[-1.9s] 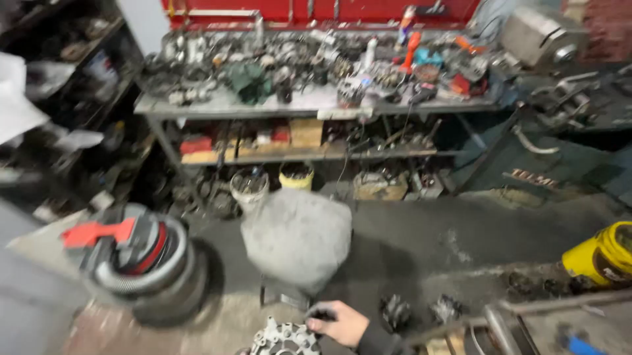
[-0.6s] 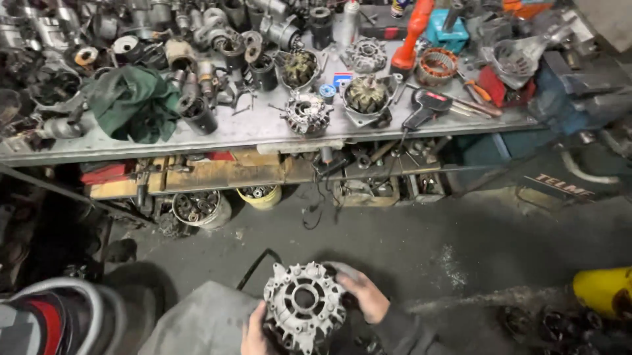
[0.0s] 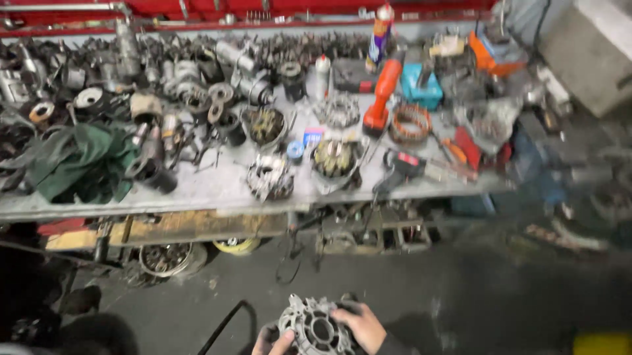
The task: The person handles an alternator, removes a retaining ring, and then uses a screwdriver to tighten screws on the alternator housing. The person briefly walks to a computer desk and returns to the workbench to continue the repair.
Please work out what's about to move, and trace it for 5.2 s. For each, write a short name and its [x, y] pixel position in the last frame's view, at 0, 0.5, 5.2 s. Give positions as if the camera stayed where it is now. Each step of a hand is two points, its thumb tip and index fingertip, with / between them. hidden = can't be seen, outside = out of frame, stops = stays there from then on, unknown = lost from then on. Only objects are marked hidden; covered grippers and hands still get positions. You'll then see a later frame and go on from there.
silver alternator end housing: [318, 330] [348, 244] [200, 186]
left hand: [289, 333]/[286, 322] [313, 241]/[313, 236] [184, 194]/[182, 195]
right hand: [334, 312]/[328, 311] [364, 231]/[359, 229] [383, 203]/[384, 202]

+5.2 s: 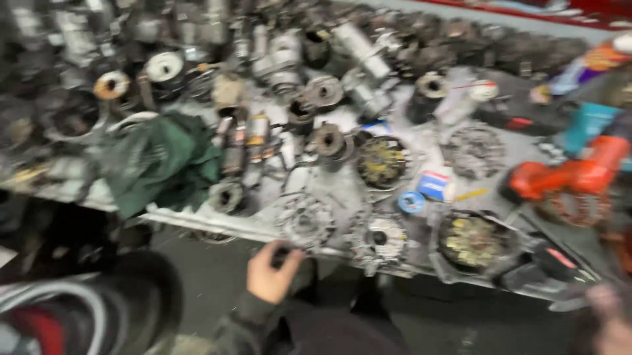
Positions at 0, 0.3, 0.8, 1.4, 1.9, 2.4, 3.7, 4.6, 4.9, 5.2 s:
left hand: [300, 256]/[294, 249] [325, 291]/[329, 284] [275, 236]/[279, 231] [290, 206]/[288, 200] [288, 209]/[288, 201] [288, 211]/[292, 200] [291, 214]/[294, 201] [301, 233]/[293, 201] stops
right hand: [523, 315]/[521, 308] [352, 298]/[352, 298] [316, 249]/[321, 237] [323, 220]/[332, 209] [318, 223]/[330, 205] [317, 230]/[326, 214] [316, 235]/[323, 213] [320, 248]/[319, 223] [319, 246]/[318, 229] [327, 243]/[327, 232]

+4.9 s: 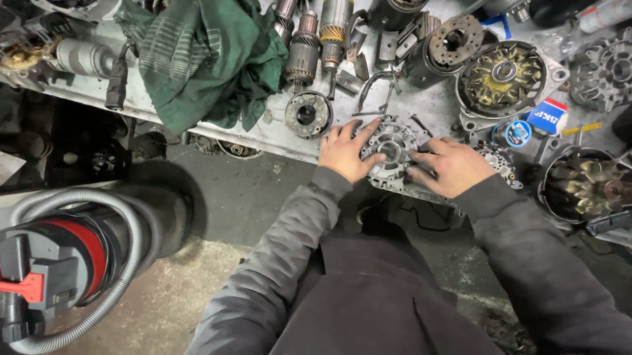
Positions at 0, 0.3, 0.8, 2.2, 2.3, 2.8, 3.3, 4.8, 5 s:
silver alternator end housing: [391, 151] [391, 151] [388, 152] [394, 153] [391, 153] [391, 156] [409, 219] [426, 249] [417, 243]
left hand: [383, 159]/[378, 120] [383, 159]/[377, 121] [383, 159]/[376, 121] [384, 156]/[377, 126] [379, 153]/[376, 126] [370, 133]/[363, 128] [393, 190]/[381, 177] [423, 209]/[425, 204] [427, 220]/[424, 204]
right hand: [412, 176]/[411, 155] [418, 172]/[417, 159] [424, 178]/[418, 163] [415, 157]/[418, 139] [411, 136]/[414, 122] [386, 130]/[391, 116] [422, 193]/[420, 169] [452, 221]/[454, 206] [448, 216]/[448, 197]

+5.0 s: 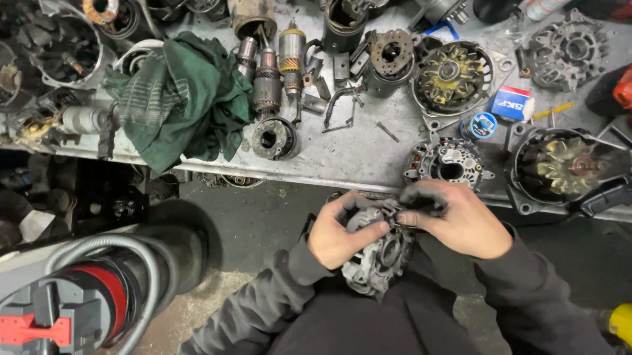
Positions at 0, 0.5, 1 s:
silver alternator end housing: [377, 251] [372, 247] [362, 253]
left hand: [382, 227]/[379, 212] [373, 219]/[373, 198] [363, 215]/[360, 204]
right hand: [403, 221]/[403, 203] [410, 227]/[402, 203] [399, 247]/[388, 212]

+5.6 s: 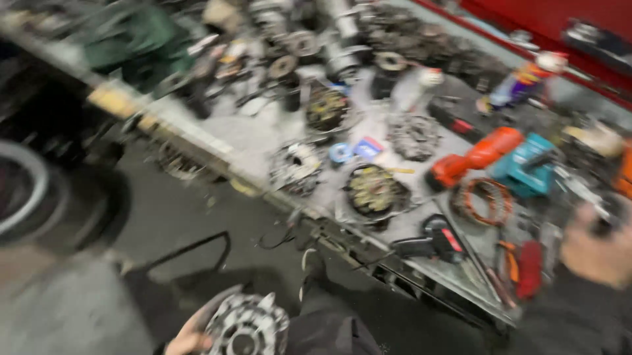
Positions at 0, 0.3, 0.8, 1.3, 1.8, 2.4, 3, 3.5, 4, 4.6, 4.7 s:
silver alternator end housing: hidden [236, 339] outside outside outside outside outside outside outside outside outside
black and silver rectifier plate with stud: [587, 195] [475, 247] outside outside outside outside outside outside outside outside outside
right hand: [550, 196]/[563, 201] [223, 204]/[248, 167] outside outside outside outside outside outside outside outside outside

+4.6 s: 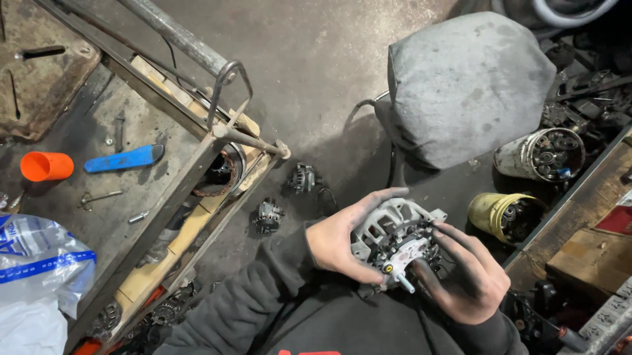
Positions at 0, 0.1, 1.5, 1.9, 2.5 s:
silver alternator end housing: [394, 246] [392, 242] [354, 234] [352, 197] [361, 85]
black and silver rectifier plate with stud: [408, 257] [405, 253] [346, 234] [344, 202] [365, 95]
left hand: [380, 280]/[407, 191] [378, 278]/[404, 191] [341, 241]/[347, 185] [343, 212]/[338, 157] [369, 94]/[347, 58]
right hand: [415, 260]/[438, 230] [413, 259]/[435, 227] [394, 266]/[395, 206] [375, 231]/[384, 167] [408, 100]/[399, 76]

